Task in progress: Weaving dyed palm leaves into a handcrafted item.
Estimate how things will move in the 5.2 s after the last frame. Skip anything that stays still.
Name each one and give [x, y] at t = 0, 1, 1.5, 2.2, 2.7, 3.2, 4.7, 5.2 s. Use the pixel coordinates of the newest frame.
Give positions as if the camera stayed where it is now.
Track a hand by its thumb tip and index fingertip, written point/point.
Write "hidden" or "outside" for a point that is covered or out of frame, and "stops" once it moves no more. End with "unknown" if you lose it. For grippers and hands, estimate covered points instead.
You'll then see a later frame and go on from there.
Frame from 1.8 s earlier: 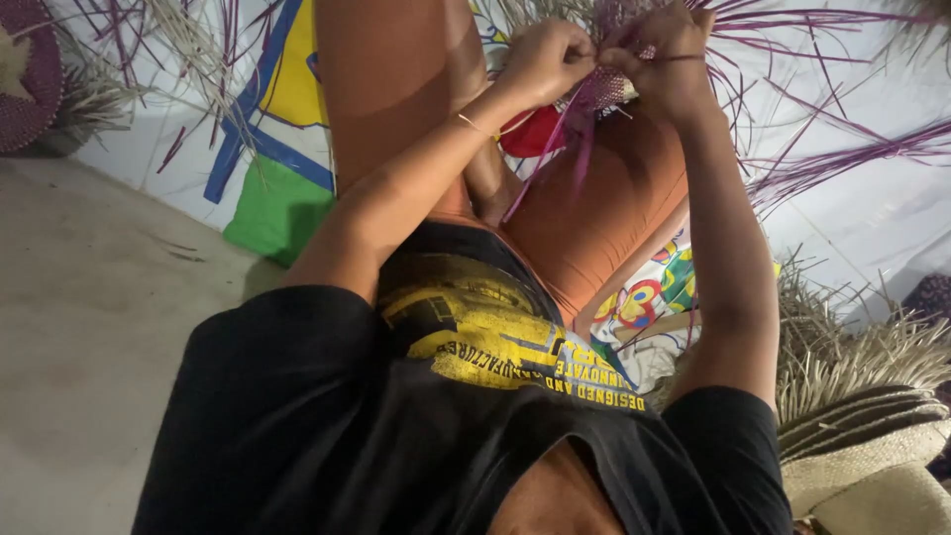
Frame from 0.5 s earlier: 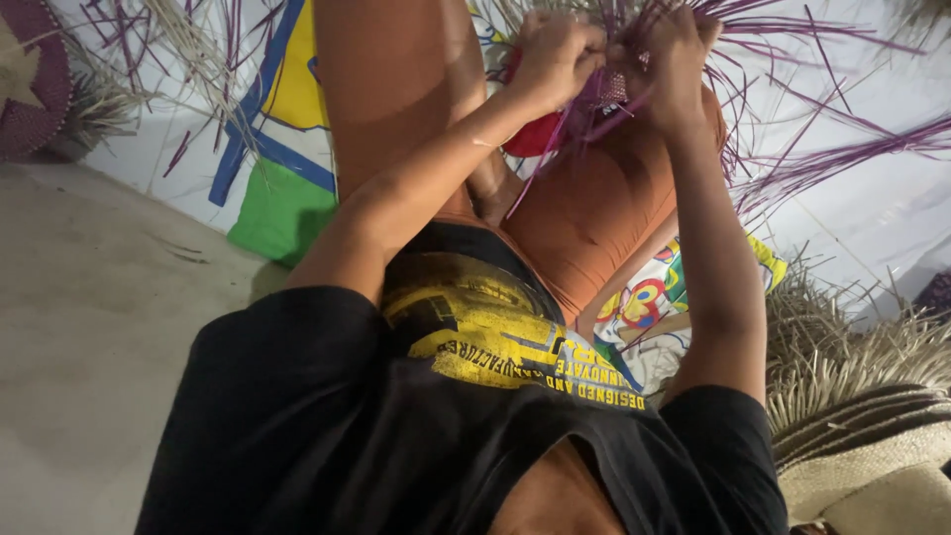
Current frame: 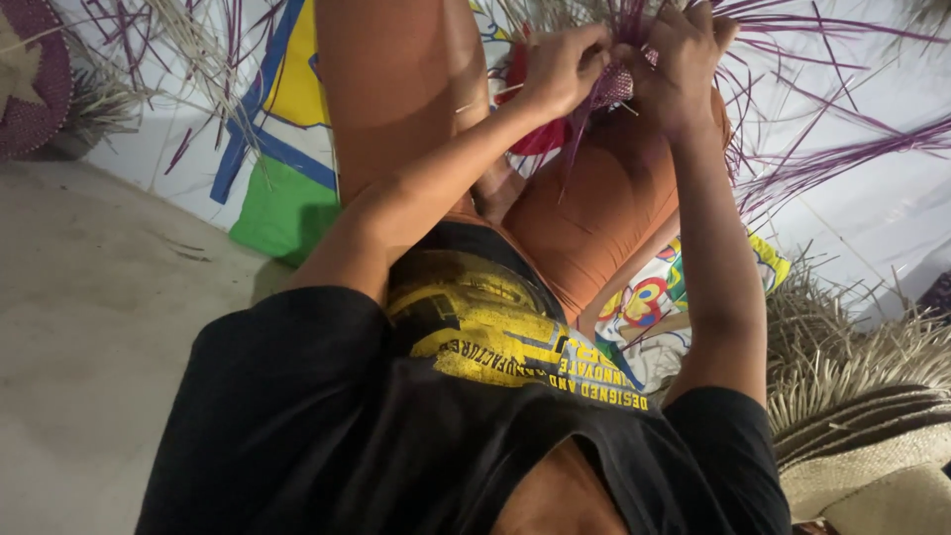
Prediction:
purple and natural woven palm piece: [618, 68] [618, 69] [619, 68] [621, 71] [621, 68] [619, 64] [623, 50] [625, 56]
right hand: [619, 53]/[632, 42] [622, 54]/[625, 43] [622, 76]/[621, 53] [613, 78]/[608, 68] [619, 71]/[627, 61] [618, 49]/[634, 36] [615, 48]/[621, 35] [634, 67]/[624, 49]

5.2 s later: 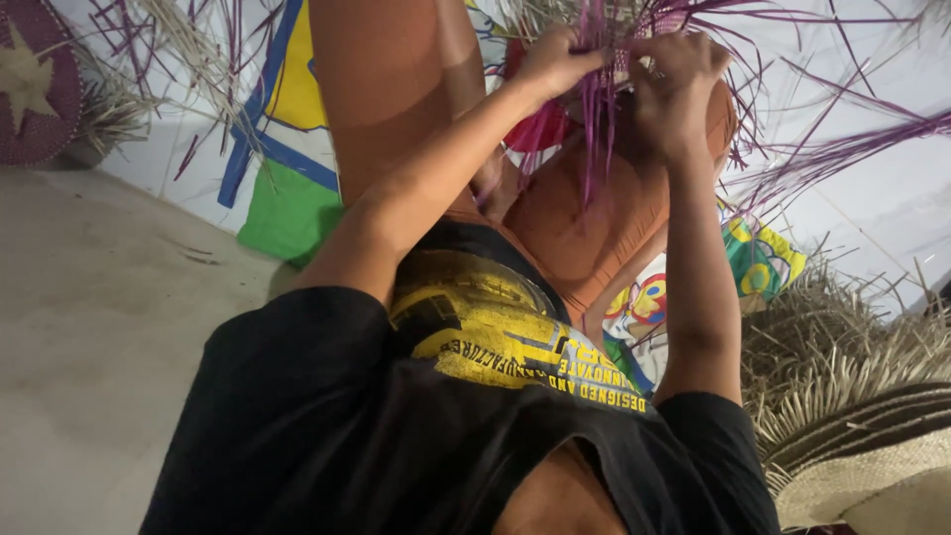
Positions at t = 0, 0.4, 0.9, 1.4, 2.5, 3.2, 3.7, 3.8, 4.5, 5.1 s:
purple and natural woven palm piece: [627, 53] [630, 54] [626, 52] [622, 56] [626, 65] [611, 73] [611, 77] [610, 77] [617, 72] [618, 73]
left hand: [604, 59]/[602, 61] [616, 63]/[608, 65] [616, 60]/[609, 48] [617, 51]/[586, 71] [585, 64]/[587, 56] [582, 62]/[582, 61] [586, 63]/[589, 65] [593, 60]/[591, 60] [601, 55]/[605, 53] [602, 56]/[605, 55]
right hand: [636, 64]/[626, 47] [649, 63]/[648, 60] [626, 66]/[624, 48] [557, 110]/[563, 106] [636, 72]/[630, 78] [595, 57]/[613, 49] [623, 59]/[612, 53] [620, 52]/[614, 47] [613, 72]/[617, 55] [615, 69]/[618, 58]

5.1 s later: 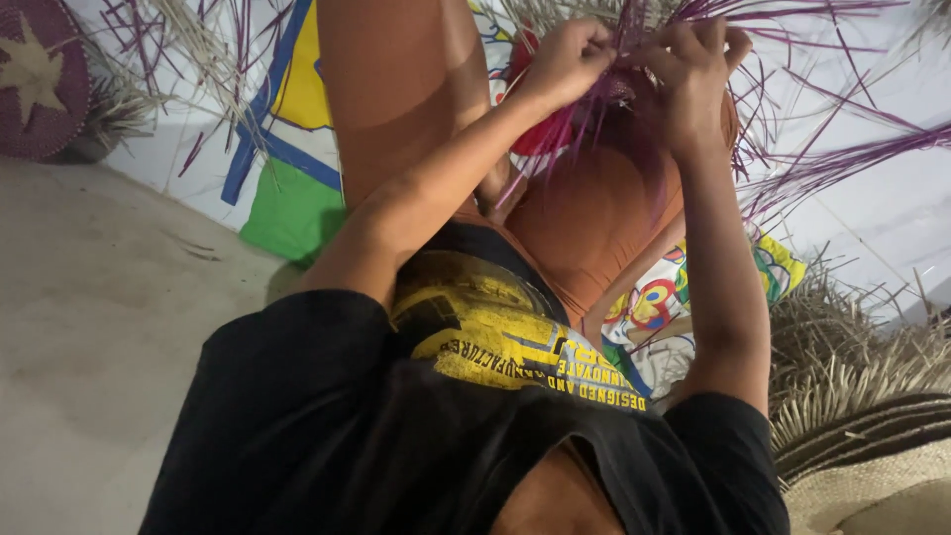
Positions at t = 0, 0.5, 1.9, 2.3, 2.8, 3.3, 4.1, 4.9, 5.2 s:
purple and natural woven palm piece: [624, 74] [627, 70] [632, 62] [634, 52] [642, 43] [641, 49] [638, 51] [636, 57] [632, 50]
left hand: [608, 57]/[611, 56] [614, 55]/[607, 61] [618, 52]/[611, 53] [620, 53]/[612, 50] [624, 38]/[608, 53] [629, 56]/[617, 61] [635, 40]/[604, 66] [628, 63]/[614, 71] [627, 59]/[623, 47]
right hand: [620, 71]/[624, 59] [626, 59]/[631, 52] [637, 66]/[633, 62] [640, 41]/[648, 38] [625, 94]/[613, 85] [667, 67]/[665, 58] [636, 70]/[636, 74] [658, 65]/[654, 51] [644, 68]/[638, 52]

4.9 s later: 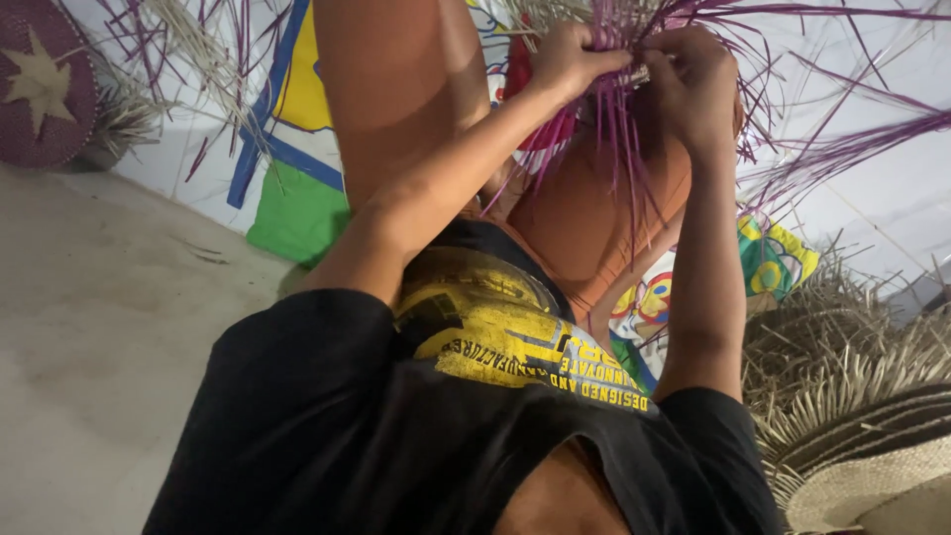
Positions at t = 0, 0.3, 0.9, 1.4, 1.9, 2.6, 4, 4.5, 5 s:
purple and natural woven palm piece: [633, 53] [628, 47] [636, 53] [634, 57] [626, 65] [619, 70] [618, 66] [622, 63] [625, 62]
left hand: [625, 61]/[612, 68] [624, 56]/[619, 44] [644, 34]/[588, 54] [593, 70]/[591, 66] [592, 65]/[590, 64] [596, 60]/[596, 63] [602, 56]/[602, 49] stops
right hand: [654, 61]/[650, 48] [641, 65]/[634, 49] [659, 57]/[648, 85] [638, 83]/[635, 89] [649, 83]/[651, 59] [612, 74]/[609, 63] [624, 54]/[637, 46] [616, 47]/[635, 38] [626, 40]/[638, 31]

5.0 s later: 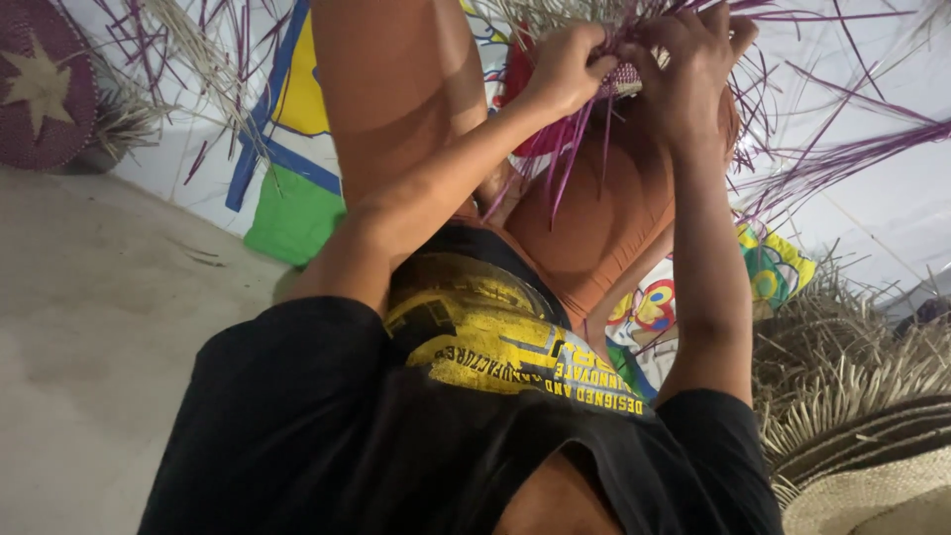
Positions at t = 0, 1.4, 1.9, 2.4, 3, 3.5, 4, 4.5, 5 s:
purple and natural woven palm piece: [624, 68] [628, 46] [588, 52] [633, 59] [655, 62] [649, 61] [638, 82] [660, 54] [639, 68]
right hand: [626, 47]/[637, 39] [627, 53]/[636, 42] [553, 76]/[606, 102] [594, 111]/[664, 79] [601, 83]/[654, 124] [610, 106]/[633, 119] [589, 115]/[598, 130] [630, 153]/[648, 152] [737, 184]/[741, 180]

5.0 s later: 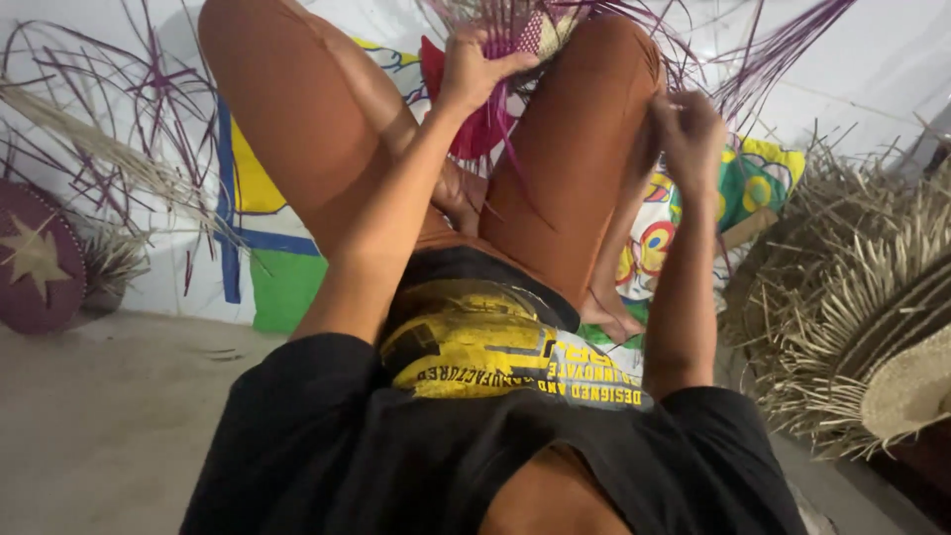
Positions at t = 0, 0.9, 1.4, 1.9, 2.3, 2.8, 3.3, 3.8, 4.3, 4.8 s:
pale palm leaf strip: hidden hidden hidden hidden [640, 131] [562, 135] [546, 104] [539, 128] hidden hidden
small thin blade tool: hidden hidden hidden hidden hidden hidden hidden hidden [571, 86] [592, 106]
left hand: [537, 60]/[525, 42] [556, 50]/[547, 15] [476, 61]/[467, 40] [476, 96]/[472, 76] [622, 145]/[629, 114] [530, 152]/[530, 145] [524, 129]/[540, 102] [466, 141]/[467, 147] [469, 90]/[473, 77] [451, 39]/[451, 30]
right hand: [658, 110]/[661, 105] [803, 109]/[803, 102] [723, 151]/[734, 151] [743, 178]/[746, 206] [710, 95]/[738, 97] [597, 113]/[599, 94] [560, 117]/[568, 126] [765, 53]/[758, 55] [577, 102]/[578, 111] [578, 122]/[590, 133]

